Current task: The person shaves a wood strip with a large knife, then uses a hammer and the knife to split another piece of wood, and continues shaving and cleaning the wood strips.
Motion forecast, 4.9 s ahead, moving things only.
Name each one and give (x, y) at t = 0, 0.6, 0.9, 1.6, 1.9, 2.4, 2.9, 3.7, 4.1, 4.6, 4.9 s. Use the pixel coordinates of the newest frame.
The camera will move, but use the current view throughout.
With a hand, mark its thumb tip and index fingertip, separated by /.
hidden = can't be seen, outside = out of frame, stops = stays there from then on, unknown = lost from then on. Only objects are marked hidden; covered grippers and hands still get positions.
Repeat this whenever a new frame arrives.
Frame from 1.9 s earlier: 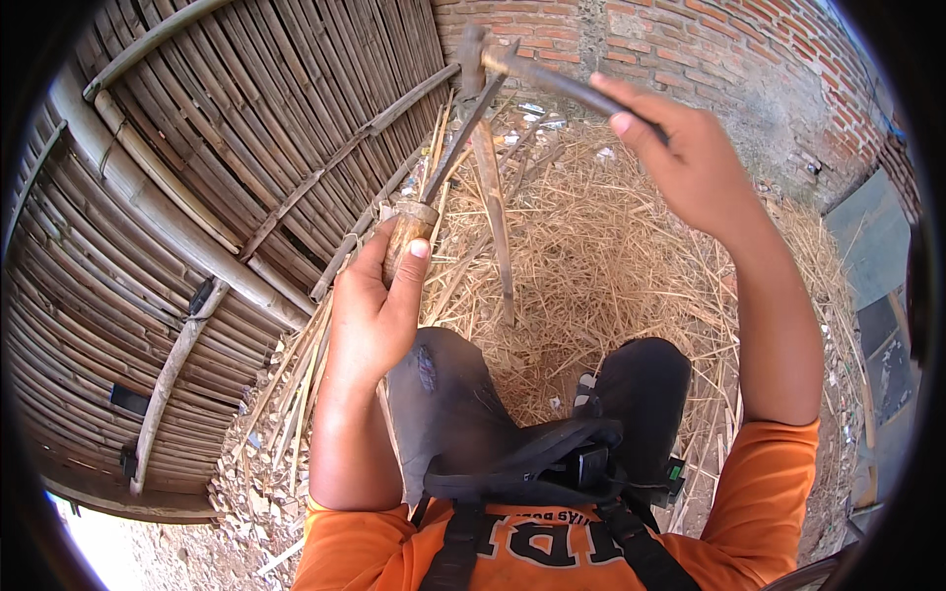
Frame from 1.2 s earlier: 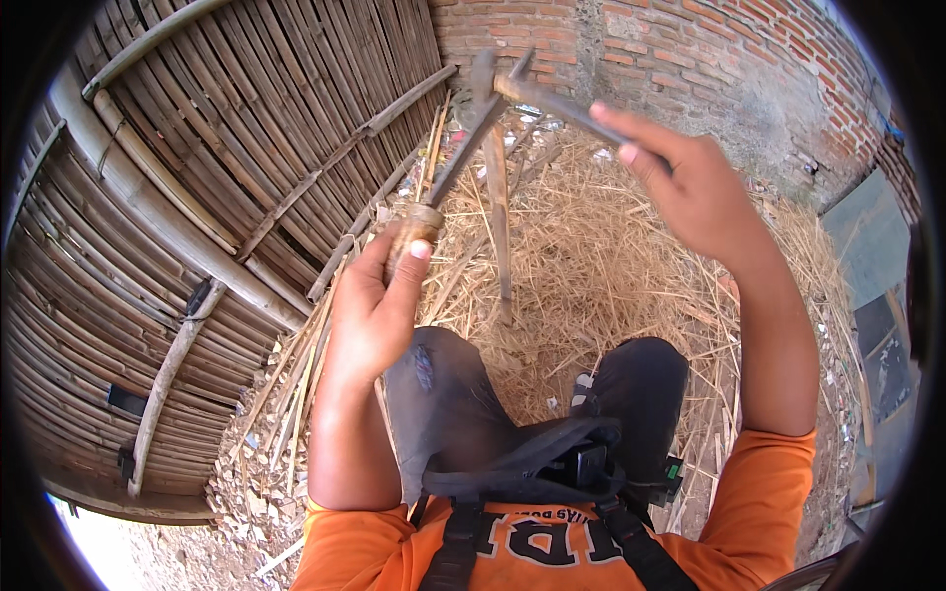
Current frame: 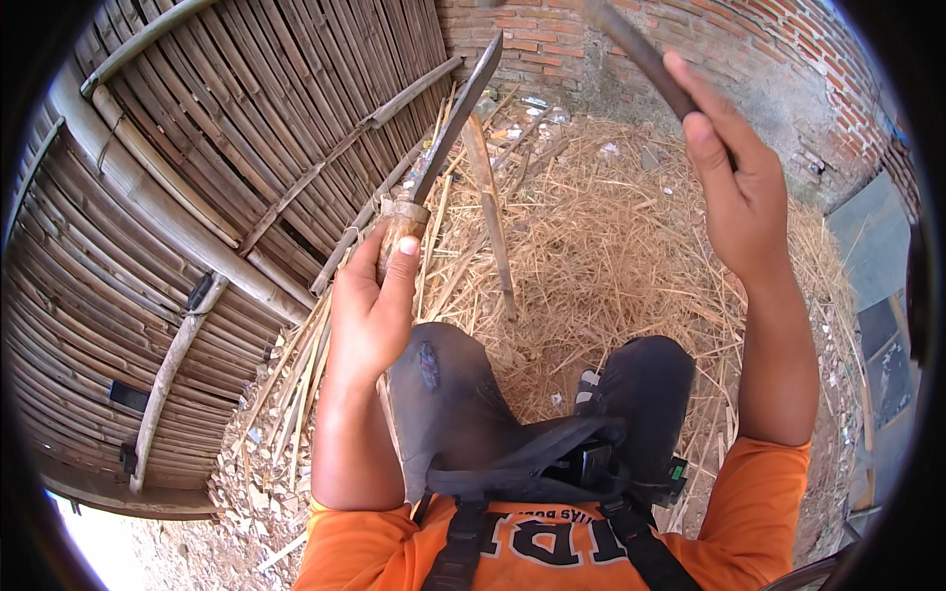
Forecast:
hammer with dark handle: (628, 37) (564, 70) (580, 34) (590, 35) (567, 100) (569, 115) (553, 175) (620, 59) (592, 86) (582, 90) (558, 196)
large knife with wooden handle: (439, 154) (445, 153) (447, 158) (449, 174) (455, 181) (461, 189) (445, 185) (449, 197) (455, 203) (469, 208) (446, 206)
left hand: (412, 242)/(397, 227) (414, 242)/(398, 227) (418, 248)/(409, 230) (418, 259)/(410, 246) (426, 262)/(416, 245) (431, 266)/(416, 252) (418, 259)/(410, 253) (422, 274)/(414, 267) (426, 278)/(417, 270) (441, 281)/(428, 276) (422, 276)/(408, 269)
right hand: (684, 127)/(666, 69) (634, 128)/(609, 84) (640, 117)/(617, 69) (656, 114)/(634, 71) (632, 154)/(610, 113) (628, 168)/(609, 127) (610, 208)/(591, 170) (650, 132)/(635, 78) (644, 148)/(626, 106) (637, 159)/(622, 112) (608, 221)/(587, 189)

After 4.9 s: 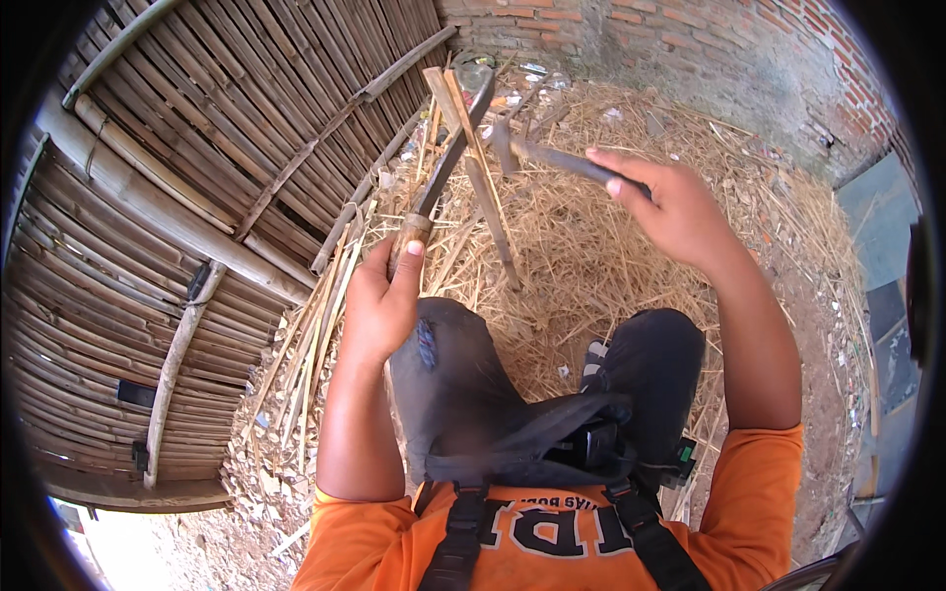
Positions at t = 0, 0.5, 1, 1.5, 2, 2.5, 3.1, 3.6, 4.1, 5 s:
hammer with dark handle: (559, 160) (547, 114) (549, 136) (559, 121) (561, 113) (586, 103) (599, 101) (566, 162) (557, 169) (542, 196)
large knife with wooden handle: (439, 174) (447, 183) (456, 194) (458, 191) (463, 202) (466, 217) (470, 213) (454, 200) (461, 206) (475, 227)
long bamboo strip: (477, 174) (482, 176) (487, 176) (489, 174) (489, 173) (485, 172) (492, 165) (472, 160) (474, 158) (496, 153)
left hand: (415, 250)/(402, 243) (420, 250)/(410, 244) (432, 255)/(419, 250) (432, 262)/(416, 255) (435, 262)/(425, 264) (438, 266)/(429, 269) (443, 241)/(409, 268) (426, 232)/(394, 257) (431, 242)/(401, 265) (456, 252)/(422, 272)
right hand: (614, 186)/(590, 152) (604, 141)/(582, 106) (596, 168)/(582, 134) (603, 170)/(590, 137) (599, 174)/(588, 141) (613, 173)/(605, 134) (616, 166)/(608, 151) (589, 202)/(585, 197) (581, 208)/(581, 199) (568, 226)/(568, 215)

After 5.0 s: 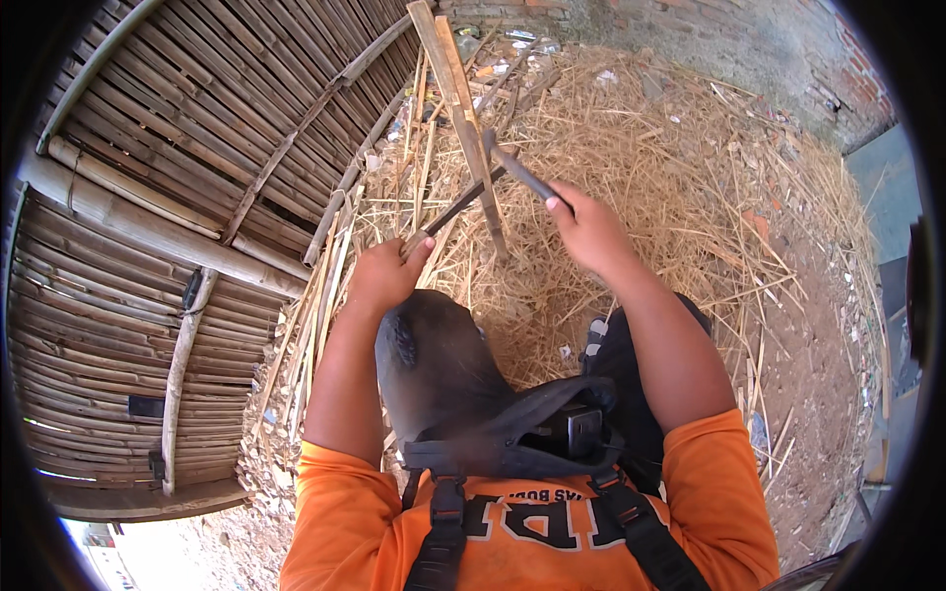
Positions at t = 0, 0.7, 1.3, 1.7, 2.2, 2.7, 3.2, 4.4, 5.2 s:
hammer with dark handle: (522, 173) (532, 136) (552, 130) (525, 177) (523, 189) (524, 200) (520, 201) (521, 187) (530, 151)
long bamboo strip: (467, 130) (451, 133) (478, 129) (467, 136) (457, 138) (444, 138) (443, 144) (462, 153) (445, 150)
left hand: (431, 241)/(401, 264) (425, 240)/(398, 261) (437, 253)/(413, 251) (417, 256)/(402, 250) (417, 255)/(405, 252) (415, 263)/(406, 259) (417, 263)/(409, 258) (421, 268)/(413, 263) (405, 262)/(393, 256)
right hand: (551, 204)/(553, 191) (553, 187)/(552, 169) (574, 175)/(573, 150) (555, 207)/(555, 187) (549, 211)/(549, 189) (547, 222)/(549, 206) (542, 219)/(543, 203) (542, 204)/(541, 190) (550, 181)/(548, 167)

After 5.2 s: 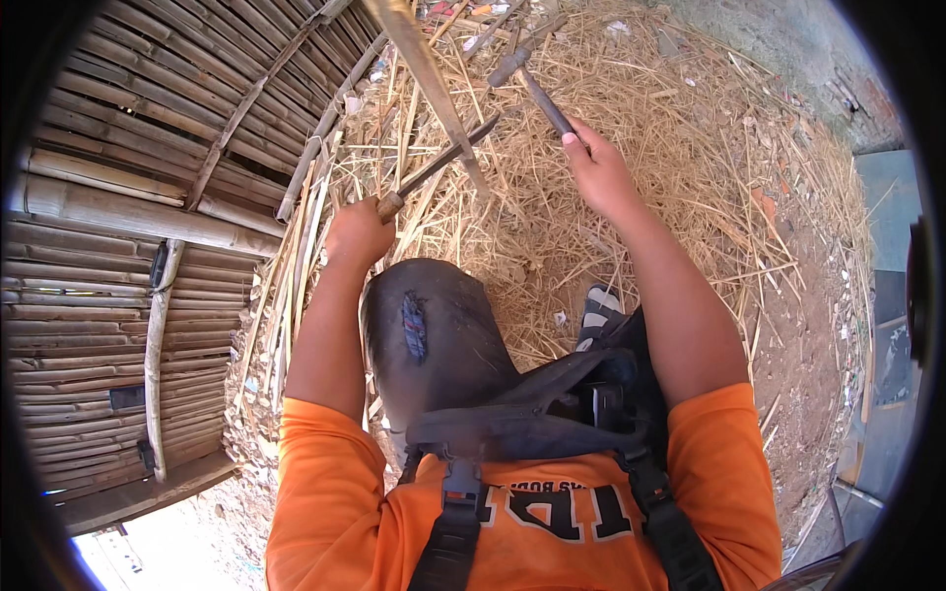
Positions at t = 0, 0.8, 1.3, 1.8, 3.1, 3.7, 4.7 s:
hammer with dark handle: (542, 100) (502, 203) (493, 155) (509, 95) (487, 129) (492, 97) (493, 97)
large knife with wooden handle: (430, 168) (424, 179) (430, 189) (429, 178) (426, 182) (430, 182) (436, 191)
long bamboo strip: (438, 93) (412, 92) (436, 92) (426, 93) (408, 93) (419, 95) (408, 89)
left hand: (388, 223)/(374, 216) (389, 232)/(380, 225) (400, 231)/(386, 222) (408, 224)/(387, 223) (408, 230)/(390, 228) (410, 230)/(393, 228) (416, 236)/(399, 235)
right hand: (566, 138)/(562, 121) (524, 206)/(519, 192) (517, 178)/(518, 159) (527, 144)/(525, 122) (512, 163)/(511, 148) (514, 138)/(513, 127) (510, 141)/(511, 122)

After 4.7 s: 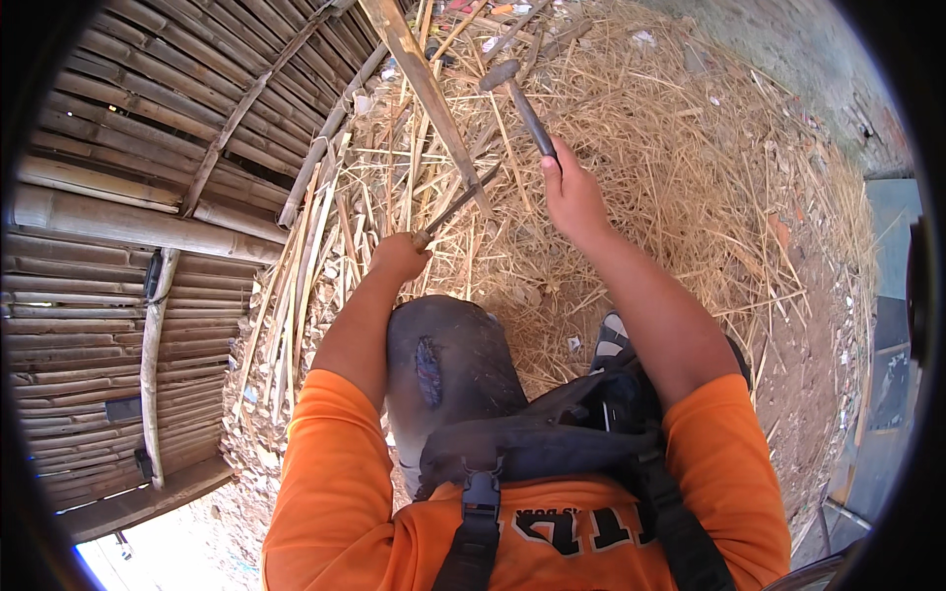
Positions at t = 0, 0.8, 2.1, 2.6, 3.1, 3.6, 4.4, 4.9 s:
hammer with dark handle: (528, 114) (521, 220) (518, 164) (529, 199) (519, 216) (519, 208) (533, 187) (708, 194)
large knife with wooden handle: (454, 207) (448, 216) (451, 221) (457, 214) (462, 215) (457, 225) (458, 223) (442, 197)
long bamboo strip: (429, 93) (369, 108) (391, 102) (422, 105) (455, 111) (389, 108) (335, 182) (289, 253)
left hand: (431, 254)/(412, 252) (431, 258)/(408, 256) (432, 260)/(421, 251) (437, 250)/(425, 245) (440, 254)/(433, 243) (435, 260)/(424, 252) (440, 262)/(419, 262) (425, 252)/(394, 265)
right hand: (544, 165)/(545, 142) (542, 234)/(543, 224) (539, 190)/(540, 183) (546, 221)/(549, 221) (537, 230)/(542, 232) (533, 230)/(535, 228) (551, 203)/(552, 209) (730, 222)/(728, 216)

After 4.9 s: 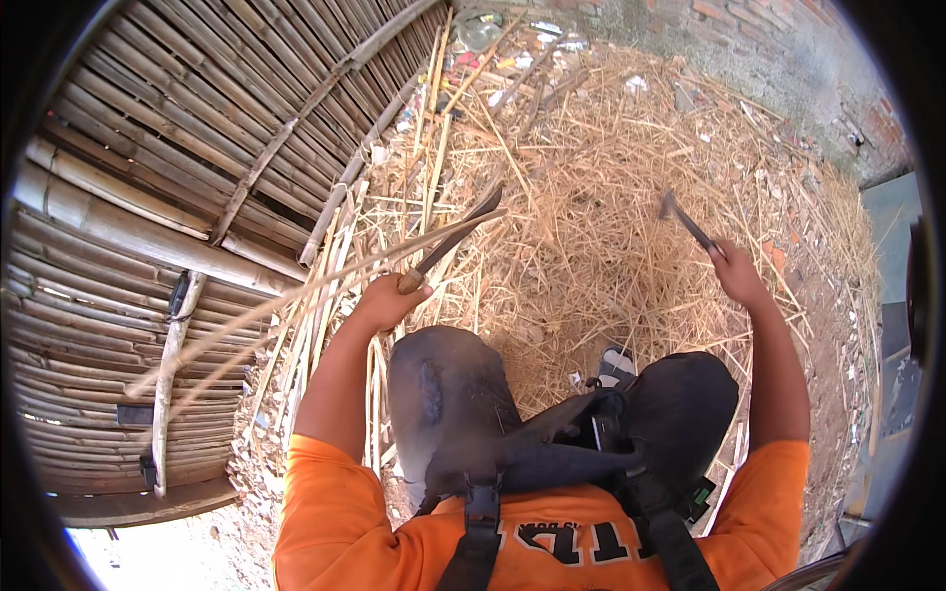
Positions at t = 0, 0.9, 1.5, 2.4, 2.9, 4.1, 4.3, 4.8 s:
large knife with wooden handle: (448, 242) (530, 198) (571, 215) (556, 192) (547, 183) (646, 188) (700, 177) (702, 234)
long bamboo strip: (310, 287) (416, 296) (457, 321) (468, 272) (454, 264) (433, 276) (440, 272) (447, 280)
left hand: (432, 291)/(405, 303) (525, 289)/(495, 262) (559, 310)/(538, 288) (453, 368)/(401, 333) (403, 362)/(389, 357) (366, 403)/(355, 414) (369, 399)/(357, 409) (387, 389)/(371, 399)
right hand: (712, 250)/(712, 244) (569, 269)/(554, 274) (544, 273)/(527, 275) (542, 280)/(548, 286) (580, 271)/(596, 257) (648, 205)/(647, 239) (692, 185)/(679, 209) (722, 214)/(712, 215)

